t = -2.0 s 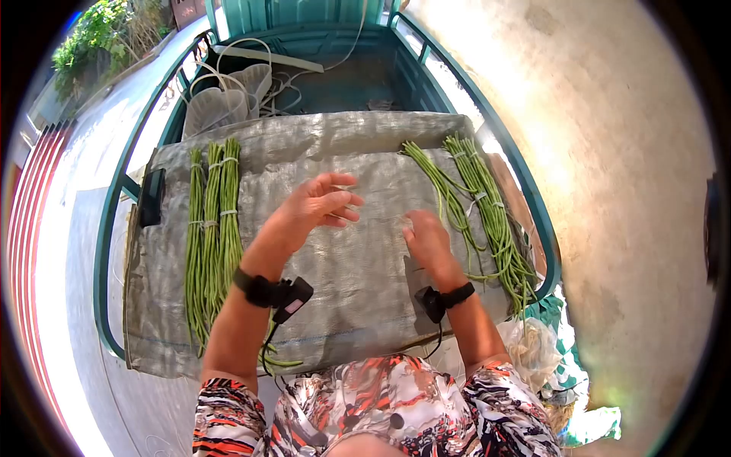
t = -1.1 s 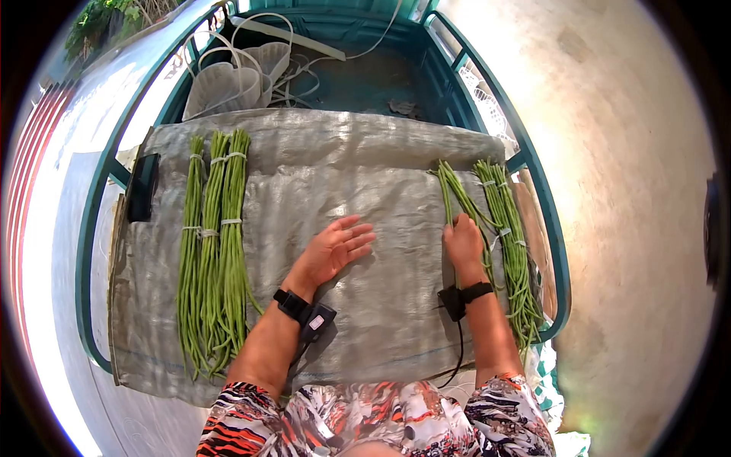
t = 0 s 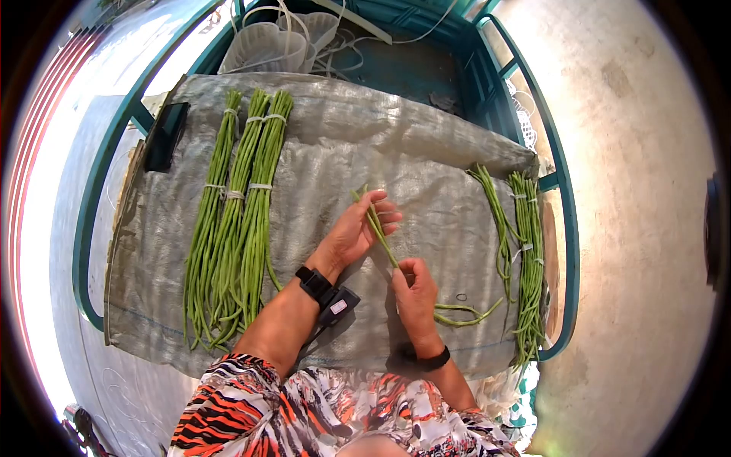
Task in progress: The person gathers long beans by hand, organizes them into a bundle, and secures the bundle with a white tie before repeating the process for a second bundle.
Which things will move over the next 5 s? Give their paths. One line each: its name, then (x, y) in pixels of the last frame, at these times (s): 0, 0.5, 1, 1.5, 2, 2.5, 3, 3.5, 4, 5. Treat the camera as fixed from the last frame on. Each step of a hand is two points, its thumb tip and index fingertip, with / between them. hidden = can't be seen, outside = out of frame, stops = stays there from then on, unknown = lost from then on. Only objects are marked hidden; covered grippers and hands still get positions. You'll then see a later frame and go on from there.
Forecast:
loose bunch of long beans: (396, 266) (401, 282) (411, 287) (405, 282) (401, 269) (402, 261) (400, 265) (395, 264) stops
right hand: (398, 272)/(402, 269) (404, 292)/(409, 287) (486, 268)/(492, 257) (496, 218)/(499, 215) (407, 254)/(406, 246) (403, 260)/(402, 256) (409, 254)/(408, 253) (397, 263)/(401, 258) (394, 257)/(397, 251) (393, 255)/(394, 254)

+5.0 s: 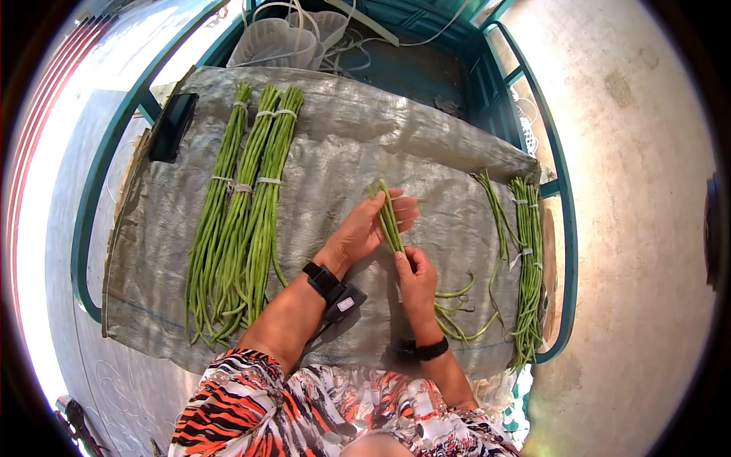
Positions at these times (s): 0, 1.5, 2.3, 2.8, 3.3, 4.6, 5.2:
loose bunch of long beans: (402, 258) (411, 282) (406, 283) (403, 285) (400, 273) stops
left hand: (381, 190)/(401, 192) (385, 194)/(396, 208) (394, 203)/(409, 205) (401, 207)/(414, 214) (397, 202)/(411, 205) stops
right hand: (399, 254)/(400, 253) (443, 301)/(450, 299) (466, 250)/(472, 245) (432, 265)/(433, 254) (408, 279)/(409, 267) (489, 222)/(505, 211) (488, 223)/(493, 225)

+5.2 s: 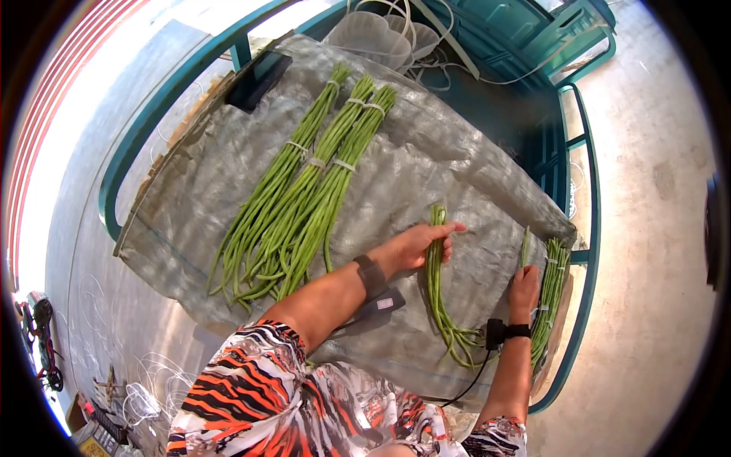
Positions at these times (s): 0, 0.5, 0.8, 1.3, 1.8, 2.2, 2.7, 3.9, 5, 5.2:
loose bunch of long beans: (435, 291) (437, 299) (436, 296) (439, 293) (439, 290) (440, 291) (441, 293) (454, 294) (447, 300) (447, 302)
thick bundle of long beans: (546, 302) (546, 302) (546, 302) (546, 302) (546, 302) (546, 302) (546, 302) (546, 302) (538, 312) (540, 316)
left hand: (453, 224)/(464, 230) (452, 224)/(464, 228) (449, 225)/(459, 225) (448, 223)/(459, 221) (448, 221)/(457, 237) (451, 221)/(463, 239) (451, 218)/(455, 233) (443, 209)/(444, 227) stops
right hand: (520, 271)/(524, 274) (453, 273)/(451, 272) (451, 282)/(451, 279) (456, 283)/(454, 281) (450, 276)/(450, 273) (443, 276)/(447, 272) (448, 278)/(445, 277) (469, 346)/(476, 338) (521, 307)/(526, 304) (540, 316)/(545, 310)

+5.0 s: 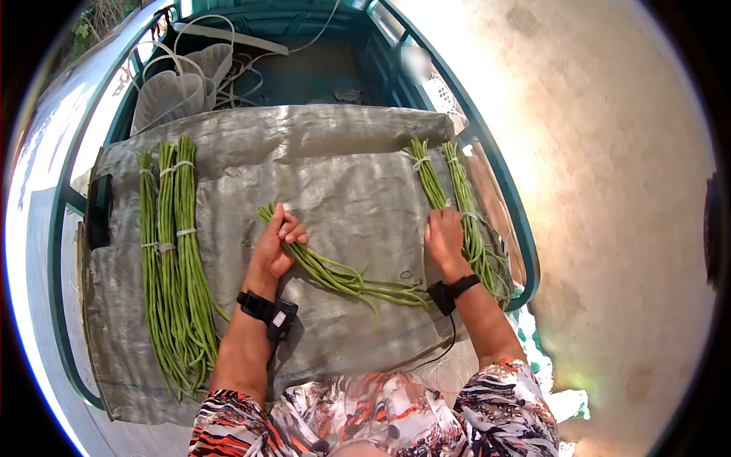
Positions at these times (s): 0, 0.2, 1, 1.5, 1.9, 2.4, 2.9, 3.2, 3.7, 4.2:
white tie: (448, 211) (447, 211) (458, 205) (442, 208) (441, 210) (438, 208) (435, 209) (440, 202) (444, 196) (482, 159)
right hand: (432, 224)/(435, 218) (457, 219)/(458, 210) (467, 204)/(469, 205) (454, 211)/(451, 212) (451, 213)/(448, 213) (448, 205)/(447, 202) (442, 210)/(446, 209) (442, 208)/(443, 204) (480, 167)/(479, 169) (512, 164)/(511, 163)

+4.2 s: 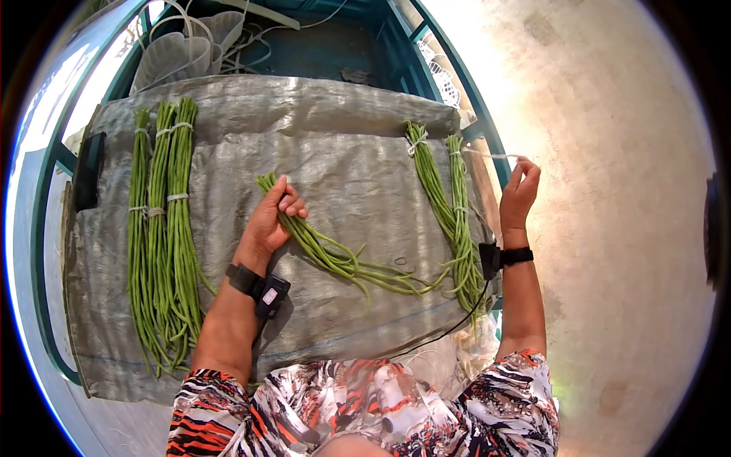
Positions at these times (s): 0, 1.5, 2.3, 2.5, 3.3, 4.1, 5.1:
white tie: (417, 142) hidden (414, 129) (432, 115) (478, 228) hidden hidden
right hand: (520, 164)/(519, 164) (416, 140)/(416, 139) (436, 106)/(434, 106) (464, 93)/(462, 91) (472, 235)/(483, 230) (482, 249)/(491, 237) (454, 218)/(464, 201)

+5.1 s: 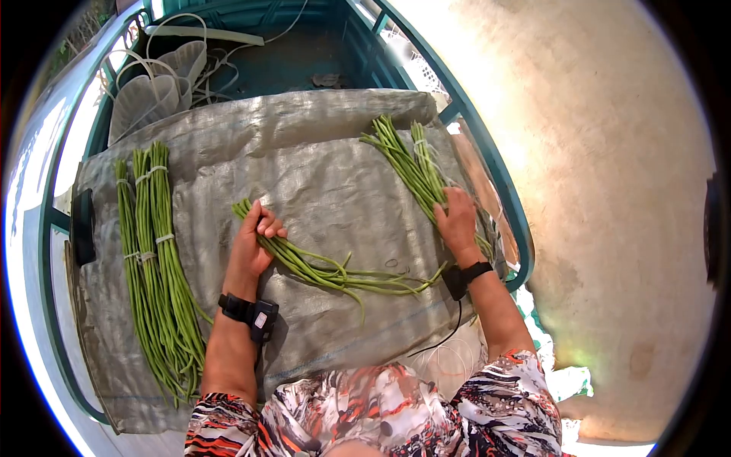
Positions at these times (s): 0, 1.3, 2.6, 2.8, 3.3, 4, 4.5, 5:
thin bundle of long beans: (442, 198) (437, 183) stops
white tie: hidden (450, 211) hidden hidden (458, 191) stops
right hand: (442, 209)/(448, 188) (467, 215)/(468, 216) (444, 177)/(447, 170) (441, 163)/(444, 164) (476, 140)/(473, 143) (452, 160)/(454, 165) (424, 148)/(430, 151) (454, 133)/(452, 141)

